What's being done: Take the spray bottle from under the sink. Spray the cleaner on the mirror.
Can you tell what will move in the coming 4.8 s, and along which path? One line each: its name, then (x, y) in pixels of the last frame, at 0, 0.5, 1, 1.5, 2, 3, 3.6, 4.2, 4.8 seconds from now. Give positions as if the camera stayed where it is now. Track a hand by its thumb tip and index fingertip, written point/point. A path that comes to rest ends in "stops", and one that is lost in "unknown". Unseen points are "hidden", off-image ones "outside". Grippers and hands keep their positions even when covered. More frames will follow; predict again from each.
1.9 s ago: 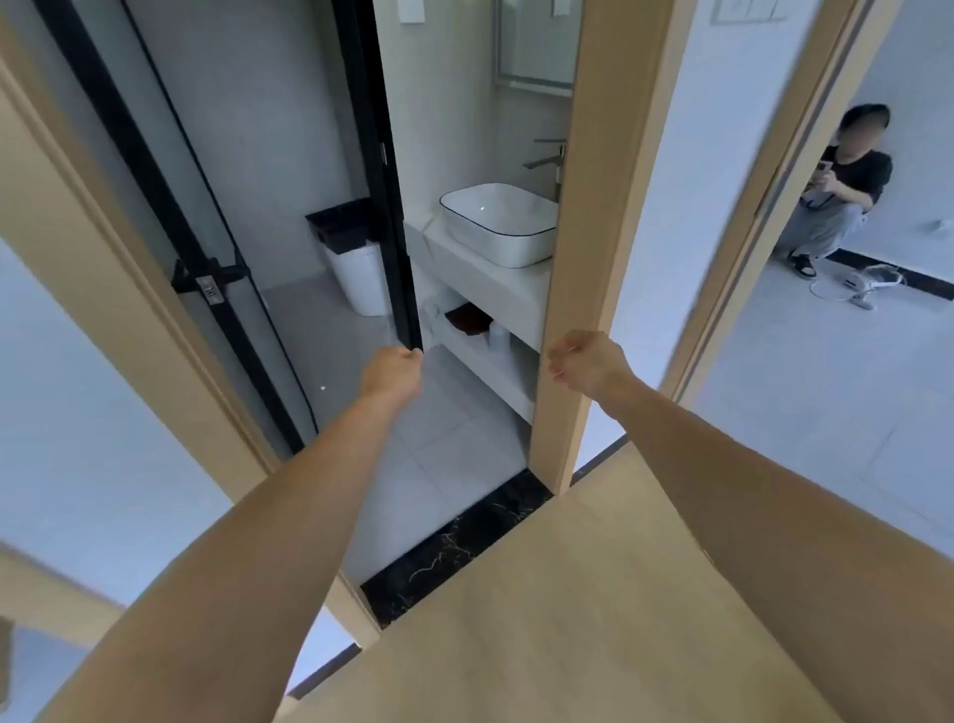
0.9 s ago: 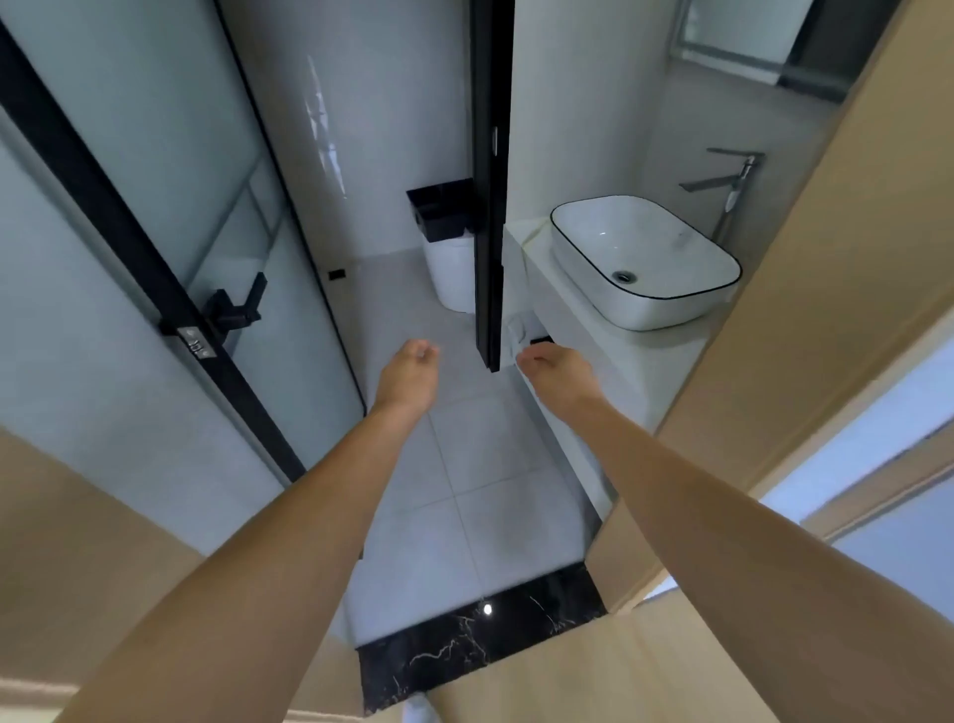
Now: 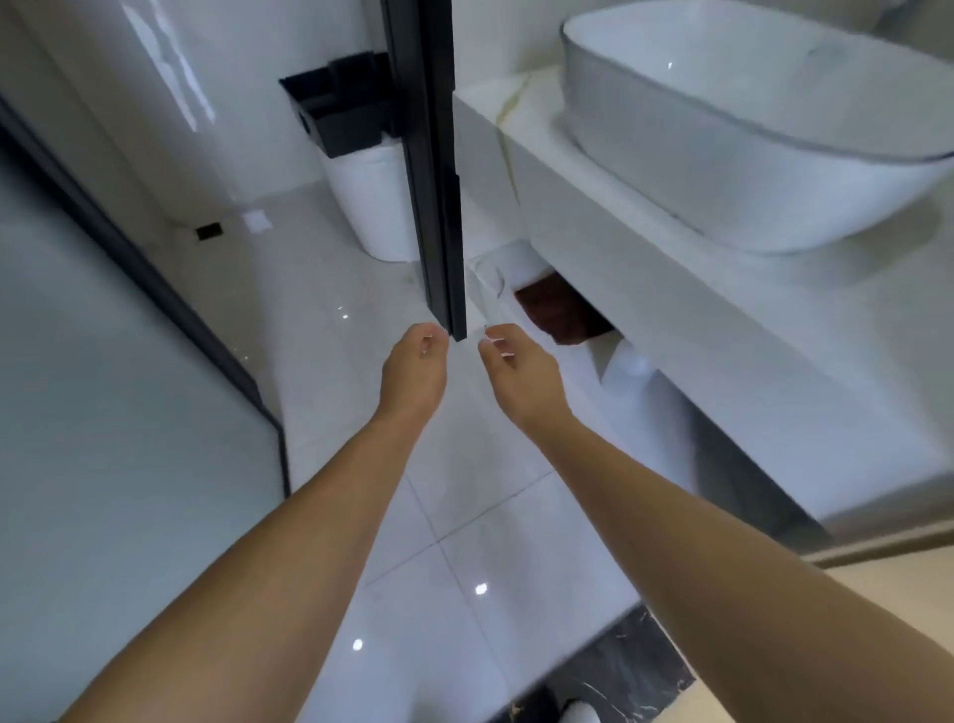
white spray bottle with green trigger: (629, 365) (629, 365) (629, 365) (630, 361) (566, 386) (501, 276) hidden hidden hidden
left hand: (436, 332)/(445, 333) (497, 376)/(494, 364) (541, 373)/(542, 360) (552, 377)/(553, 360) (536, 386)/(534, 371) (520, 341)/(485, 280) outside unknown
right hand: (485, 343)/(488, 337) (586, 395)/(592, 385) (619, 380)/(652, 381) (607, 363)/(646, 347) (549, 389)/(572, 369) (474, 279)/(499, 251) unknown

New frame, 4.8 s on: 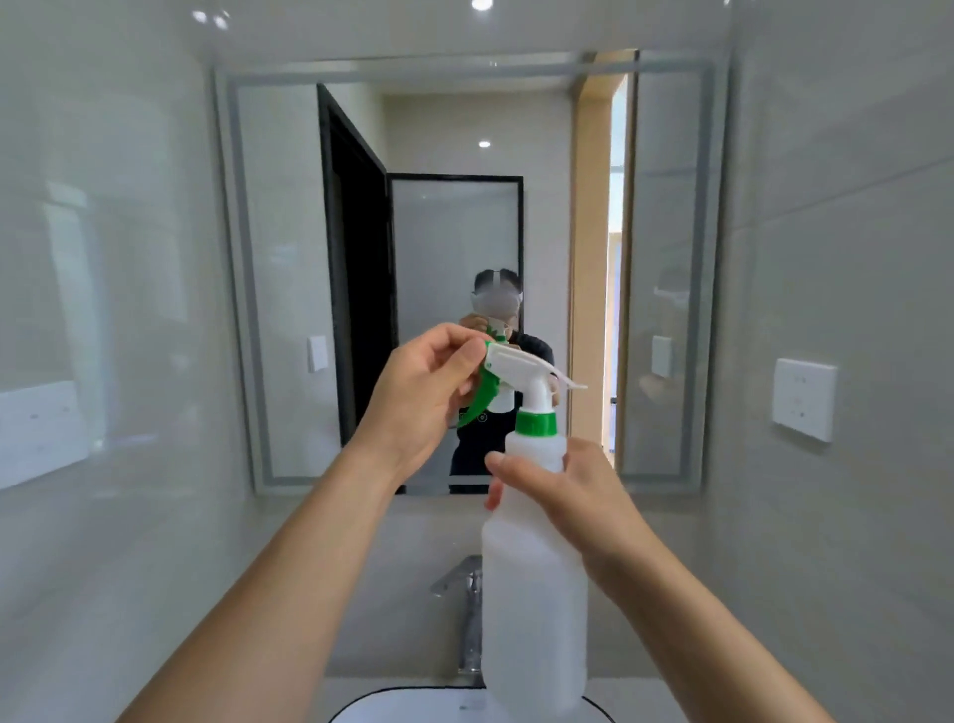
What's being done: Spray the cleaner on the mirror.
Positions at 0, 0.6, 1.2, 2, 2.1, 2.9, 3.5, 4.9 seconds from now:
white spray bottle with green trigger: (534, 552) (487, 518) (472, 523) (480, 508) (483, 493) (458, 490) (425, 461) (362, 334)
left hand: (480, 343)/(494, 351) (447, 328)/(465, 337) (423, 331)/(454, 361) (460, 391)/(478, 364) (471, 413)/(479, 366) (488, 386)/(467, 360) (471, 383)/(438, 357) (388, 268)/(365, 247)
right hand: (493, 459)/(502, 484) (454, 437)/(466, 448) (439, 446)/(452, 460) (453, 422)/(462, 434) (456, 417)/(462, 421) (440, 420)/(459, 406) (381, 497)/(437, 443) (316, 363)/(376, 316)

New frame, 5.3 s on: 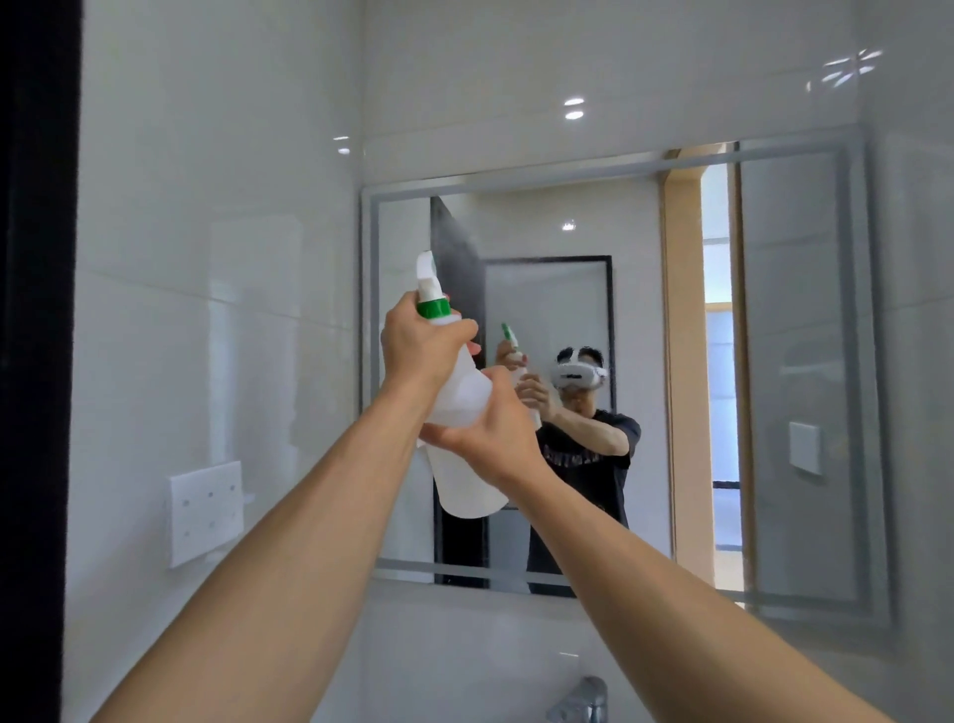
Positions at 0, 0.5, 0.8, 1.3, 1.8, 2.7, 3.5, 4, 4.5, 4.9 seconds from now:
white spray bottle with green trigger: (456, 398) (430, 373) (456, 372) (541, 378) (626, 383) (792, 382) (847, 457) (841, 534) (861, 639) (854, 721)
left hand: (474, 330)/(455, 312) (440, 303)/(419, 289) (471, 306)/(449, 286) (558, 313)/(538, 292) (646, 316)/(622, 291) (829, 304)/(799, 267) (880, 373)/(846, 337) (880, 462)/(842, 423) (894, 568)/(859, 525) (880, 647)/(842, 597)
right hand: (415, 427)/(470, 382) (390, 404)/(440, 361) (415, 403)/(468, 357) (499, 408)/(554, 358) (577, 411)/(638, 350) (727, 408)/(810, 357) (773, 482)/(861, 430) (773, 558)/(851, 513) (789, 657)/(872, 612) outside/(862, 688)

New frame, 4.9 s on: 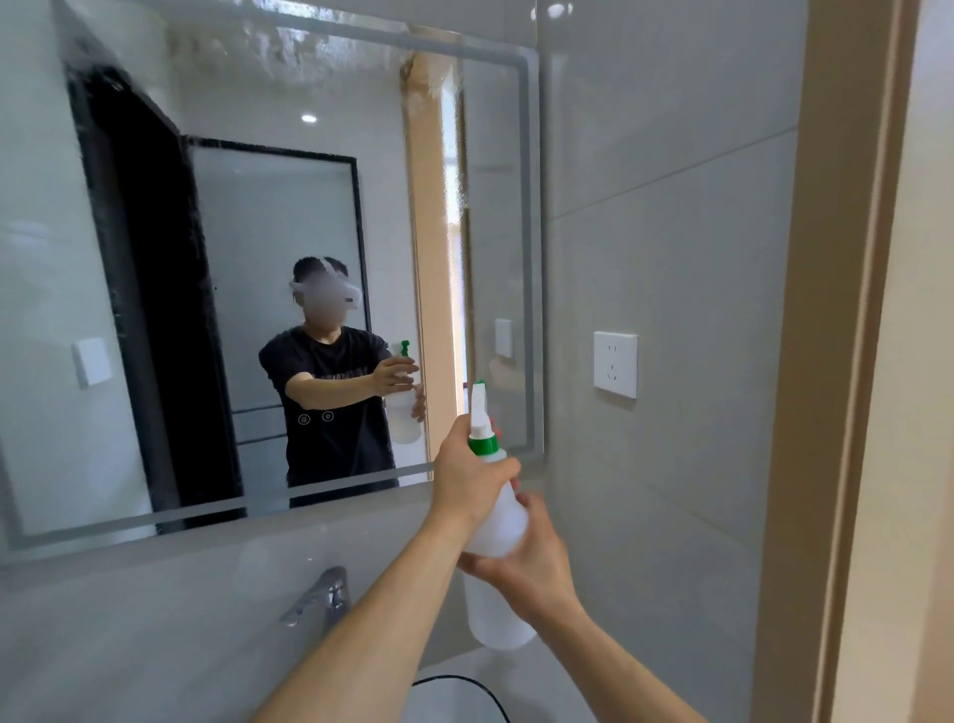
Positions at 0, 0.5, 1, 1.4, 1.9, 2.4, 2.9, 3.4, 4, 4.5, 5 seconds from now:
white spray bottle with green trigger: (496, 525) (474, 557) (434, 572) (376, 596) (268, 565) (274, 415) (192, 356) (6, 430) outside outside outside
left hand: (514, 469)/(497, 440) (490, 507)/(473, 473) (451, 518)/(433, 488) (389, 541)/(372, 507) (296, 509)/(280, 465) (300, 365)/(287, 325) (209, 287)/(177, 251) (17, 348)/outside (9, 540)/outside (22, 668)/outside (100, 670)/(82, 632)
right hand: (453, 559)/(504, 501) (432, 600)/(478, 530) (390, 618)/(430, 541) (333, 652)/(368, 566) (211, 627)/(263, 533) (220, 460)/(272, 379) (135, 411)/(182, 318) outside outside outside/(19, 707) outside/(94, 707)

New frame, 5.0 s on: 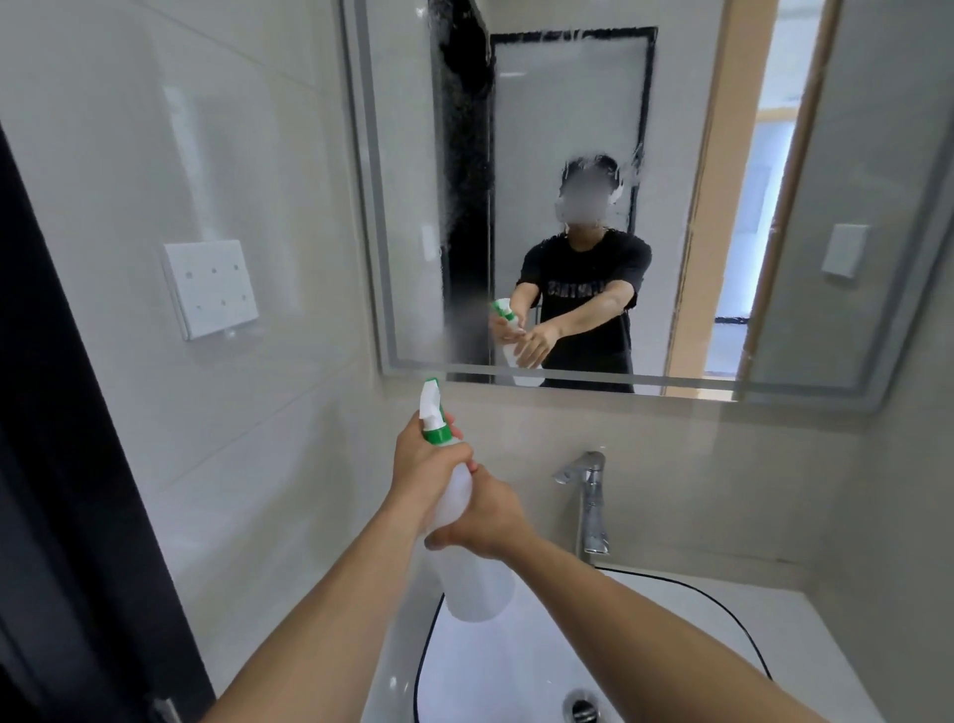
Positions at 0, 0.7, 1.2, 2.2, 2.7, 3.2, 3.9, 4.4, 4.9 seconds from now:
white spray bottle with green trigger: (458, 505) (605, 506) (714, 471) (658, 161) (537, 124) (401, 143) (438, 241) (593, 178) (777, 225)
left hand: (467, 456)/(456, 427) (596, 463)/(585, 436) (703, 433)/(687, 401) (677, 108)/(649, 56) (562, 58)/(534, 10) (412, 81)/(389, 48) (462, 195)/(446, 163) (630, 128)/(601, 95) (810, 184)/(789, 142)
right hand: (421, 543)/(456, 479) (553, 537)/(578, 489) (637, 503)/(671, 450) (575, 234)/(614, 153) (484, 202)/(512, 120) (371, 220)/(394, 139) (403, 303)/(437, 233) (532, 248)/(577, 178) (687, 287)/(741, 216)

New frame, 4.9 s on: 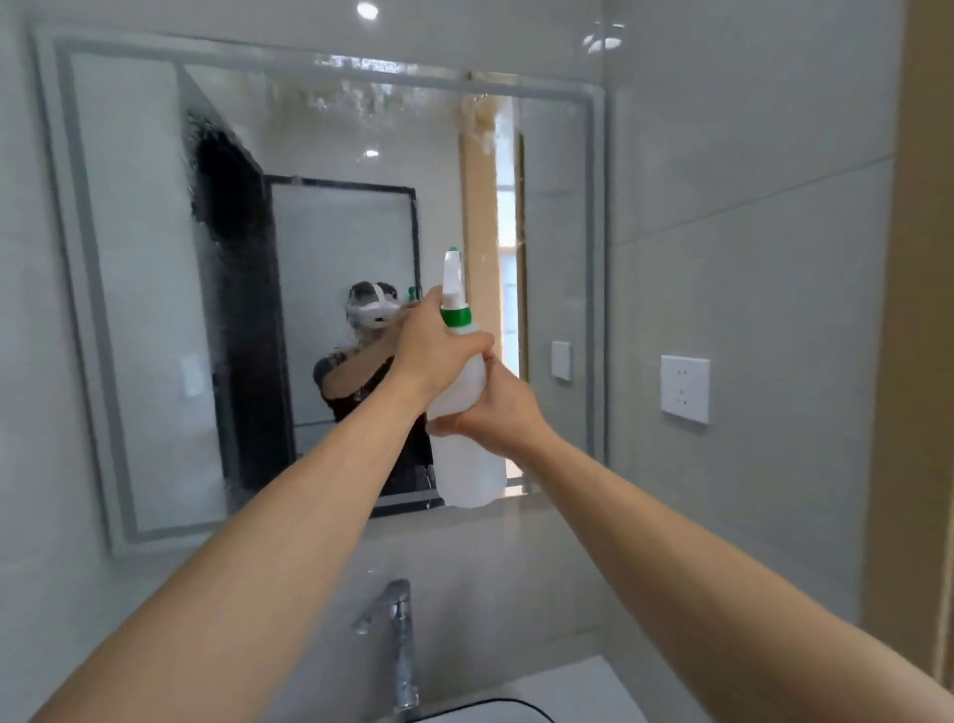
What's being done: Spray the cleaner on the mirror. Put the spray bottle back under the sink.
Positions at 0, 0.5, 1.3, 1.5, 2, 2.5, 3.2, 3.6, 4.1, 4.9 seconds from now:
white spray bottle with green trigger: (464, 388) (639, 521) outside outside outside (646, 719) (646, 719) hidden hidden hidden
left hand: (495, 344)/(475, 315) (645, 491)/(637, 482) outside outside outside (539, 688)/(549, 667) (300, 604)/(306, 591) outside unknown
right hand: (427, 427)/(461, 363) (604, 555)/(617, 491) outside outside outside outside (341, 617)/(349, 597) (85, 722)/(94, 680) unknown

